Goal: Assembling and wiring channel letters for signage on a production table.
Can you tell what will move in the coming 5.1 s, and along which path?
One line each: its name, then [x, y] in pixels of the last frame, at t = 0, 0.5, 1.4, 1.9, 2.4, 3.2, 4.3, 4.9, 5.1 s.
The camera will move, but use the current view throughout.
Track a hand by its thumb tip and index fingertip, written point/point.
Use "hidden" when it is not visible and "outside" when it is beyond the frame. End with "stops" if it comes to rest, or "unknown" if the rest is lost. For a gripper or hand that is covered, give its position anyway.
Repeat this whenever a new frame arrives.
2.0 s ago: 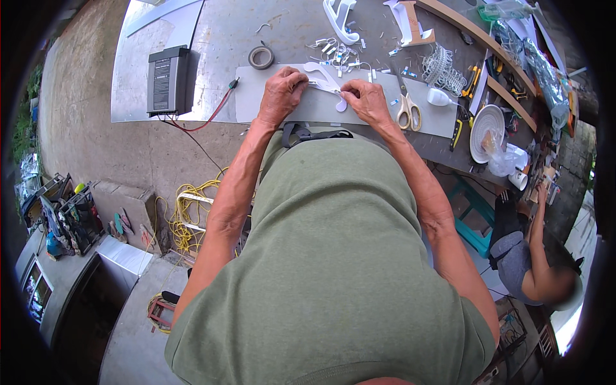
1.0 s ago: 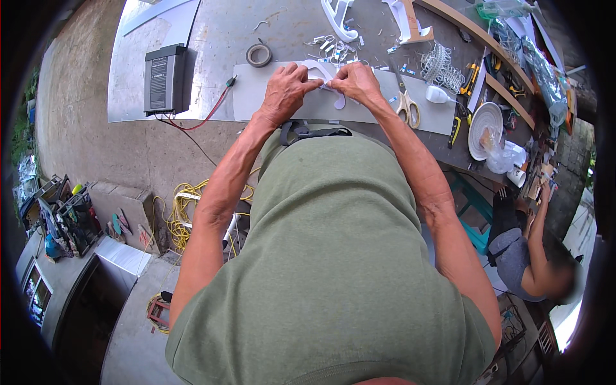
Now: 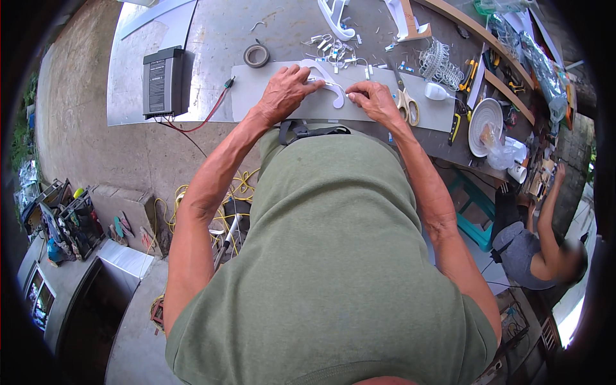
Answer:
left hand: [302, 87]/[324, 82] [302, 87]/[324, 83] [301, 87]/[324, 83] [301, 87]/[323, 83] [304, 88]/[325, 83] [305, 83]/[321, 77] [308, 102]/[312, 80] [320, 108]/[326, 84] [320, 108]/[327, 85]
right hand: [351, 94]/[348, 92] [343, 99]/[343, 97] [343, 97]/[344, 97] [343, 96]/[343, 96] [344, 99]/[345, 90] [334, 91]/[329, 85] [338, 98]/[331, 83] [341, 99]/[330, 83] [346, 94]/[336, 79]

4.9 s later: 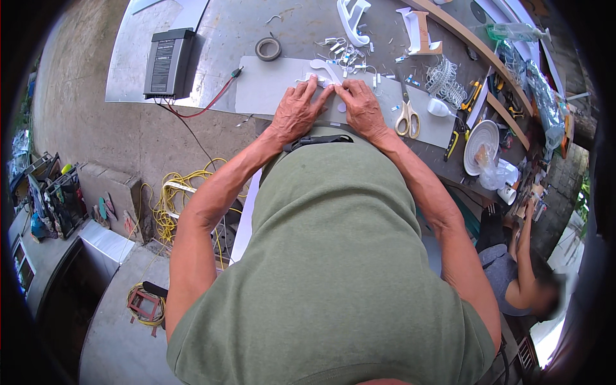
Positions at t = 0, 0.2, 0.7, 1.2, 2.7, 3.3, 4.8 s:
short white LED module string: [326, 84] [326, 84] [328, 84] [329, 84] [328, 83] [328, 83] [315, 66]
left hand: [323, 109]/[333, 86] [322, 110]/[333, 87] [322, 110]/[334, 86] [323, 109]/[335, 85] [324, 106]/[334, 85] [324, 106]/[334, 85] [305, 86]/[299, 63]
right hand: [345, 103]/[337, 85] [351, 98]/[343, 83] [371, 90]/[376, 81] [381, 78]/[384, 74] [356, 63]/[354, 58] [361, 62]/[354, 55] [325, 72]/[330, 69]

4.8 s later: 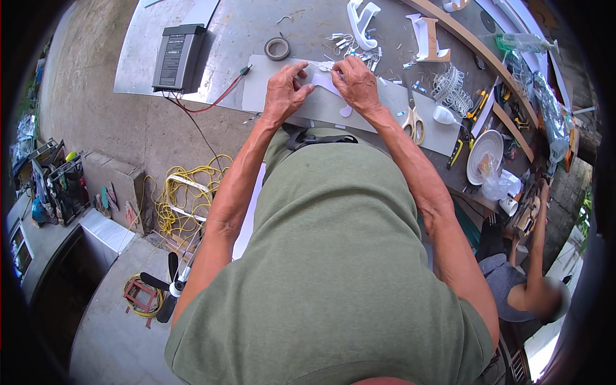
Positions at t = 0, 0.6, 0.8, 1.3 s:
left hand: [312, 87]/[308, 65] [318, 68]/[317, 58] [318, 66]/[317, 58] [322, 63]/[317, 59]
right hand: [333, 74]/[338, 71] [328, 68]/[331, 65] [327, 68]/[330, 65] [339, 63]/[339, 60]

